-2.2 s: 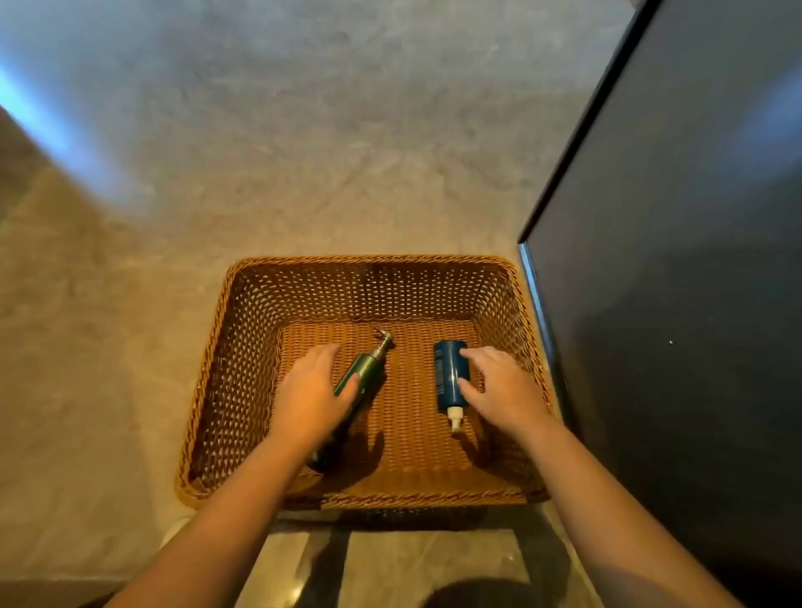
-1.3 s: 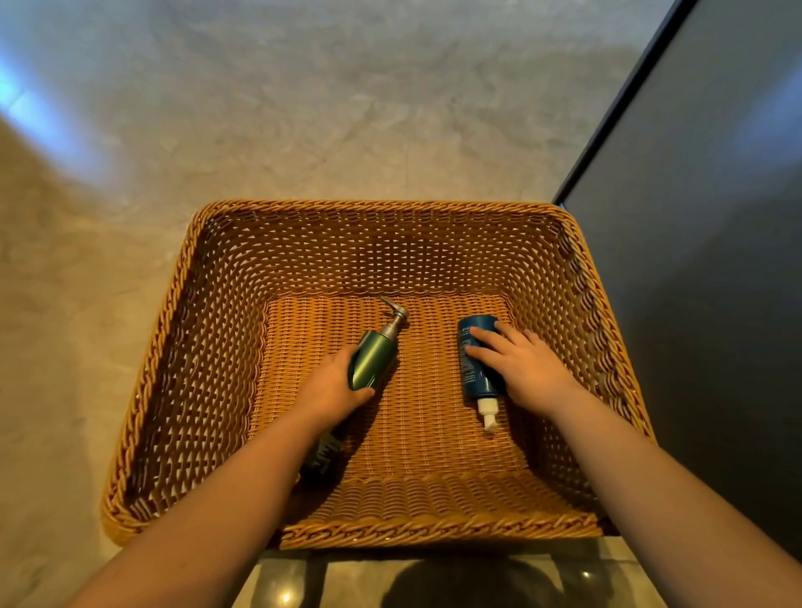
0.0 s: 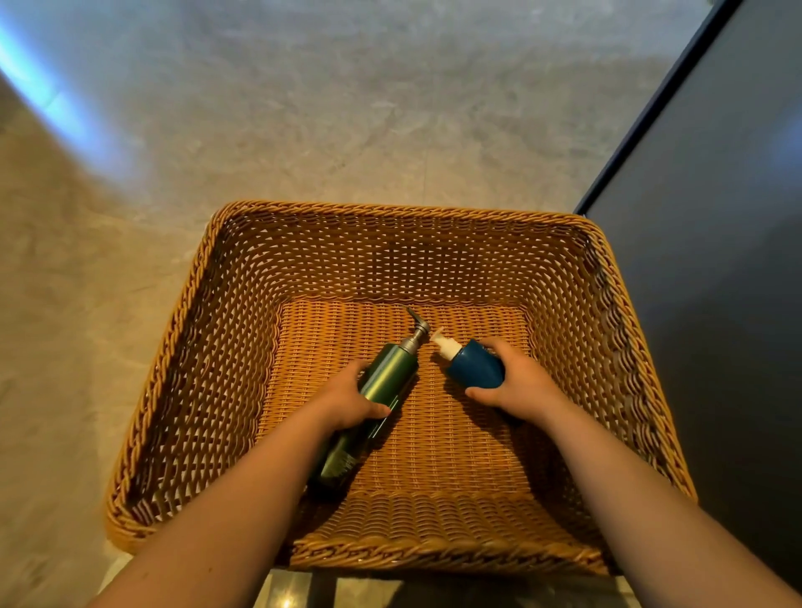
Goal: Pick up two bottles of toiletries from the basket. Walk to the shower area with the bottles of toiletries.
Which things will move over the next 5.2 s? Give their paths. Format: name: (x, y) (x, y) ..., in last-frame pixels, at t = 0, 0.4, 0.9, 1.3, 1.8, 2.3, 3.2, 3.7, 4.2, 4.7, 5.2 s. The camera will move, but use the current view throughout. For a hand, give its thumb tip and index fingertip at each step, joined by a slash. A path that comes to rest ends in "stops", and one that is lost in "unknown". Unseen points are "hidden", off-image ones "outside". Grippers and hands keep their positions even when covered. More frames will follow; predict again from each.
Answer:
tall green pump bottle: (370, 407) (361, 378) (295, 305) hidden hidden hidden hidden hidden hidden hidden hidden
blue bottle with white pump: (479, 370) (470, 346) (510, 239) hidden hidden hidden hidden hidden hidden hidden hidden
left hand: (389, 414)/(371, 362) (385, 382)/(360, 328) (338, 312)/(277, 213) unknown
right hand: (464, 394)/(475, 341) (443, 354)/(469, 303) (460, 239)/(536, 150) unknown

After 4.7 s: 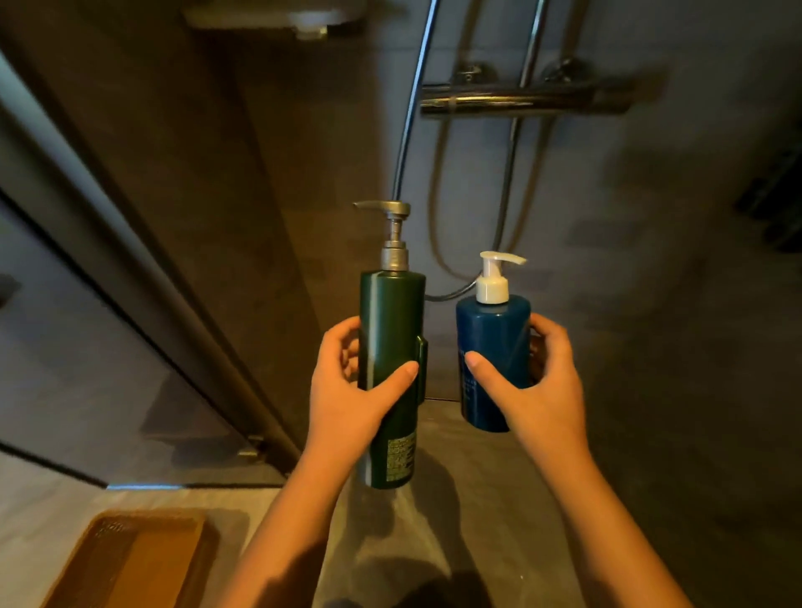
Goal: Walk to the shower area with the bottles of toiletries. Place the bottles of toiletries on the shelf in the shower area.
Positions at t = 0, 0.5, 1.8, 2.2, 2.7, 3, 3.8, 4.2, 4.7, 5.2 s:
tall green pump bottle: (391, 361) (509, 262) outside outside outside outside outside outside outside outside
blue bottle with white pump: (494, 356) (600, 267) outside outside outside outside outside outside outside outside
left hand: (416, 371)/(372, 316) (531, 274)/(499, 220) outside outside outside outside outside outside outside outside
right hand: (468, 357)/(523, 309) (574, 270)/(627, 230) outside outside outside outside outside outside outside outside

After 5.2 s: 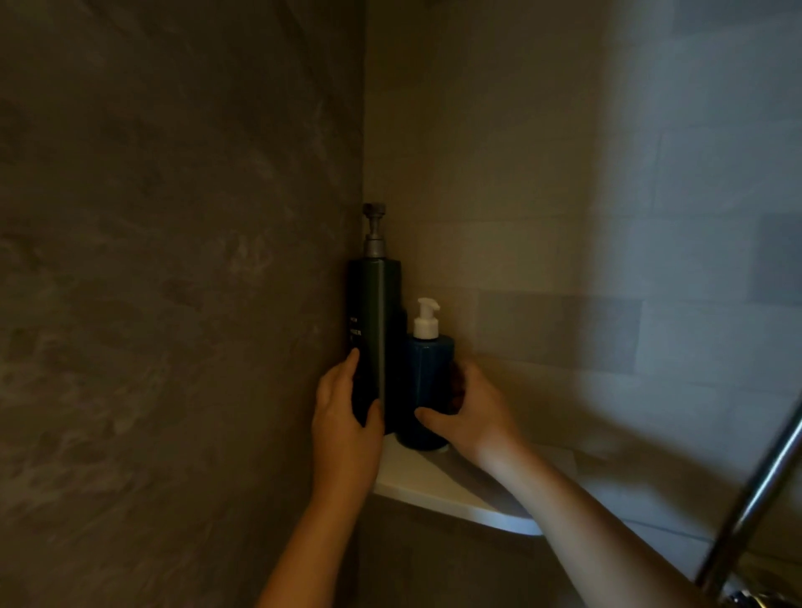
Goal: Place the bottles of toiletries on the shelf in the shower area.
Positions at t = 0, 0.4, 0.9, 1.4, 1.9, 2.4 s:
left hand: (375, 396)/(356, 341) (374, 395)/(354, 343) (372, 401)/(352, 349) (381, 399)/(349, 344) (383, 398)/(349, 347) (375, 405)/(351, 360)
right hand: (412, 406)/(437, 359) (420, 397)/(442, 367) (408, 395)/(434, 364) (416, 399)/(434, 364) (416, 397)/(432, 362) (424, 396)/(444, 360)

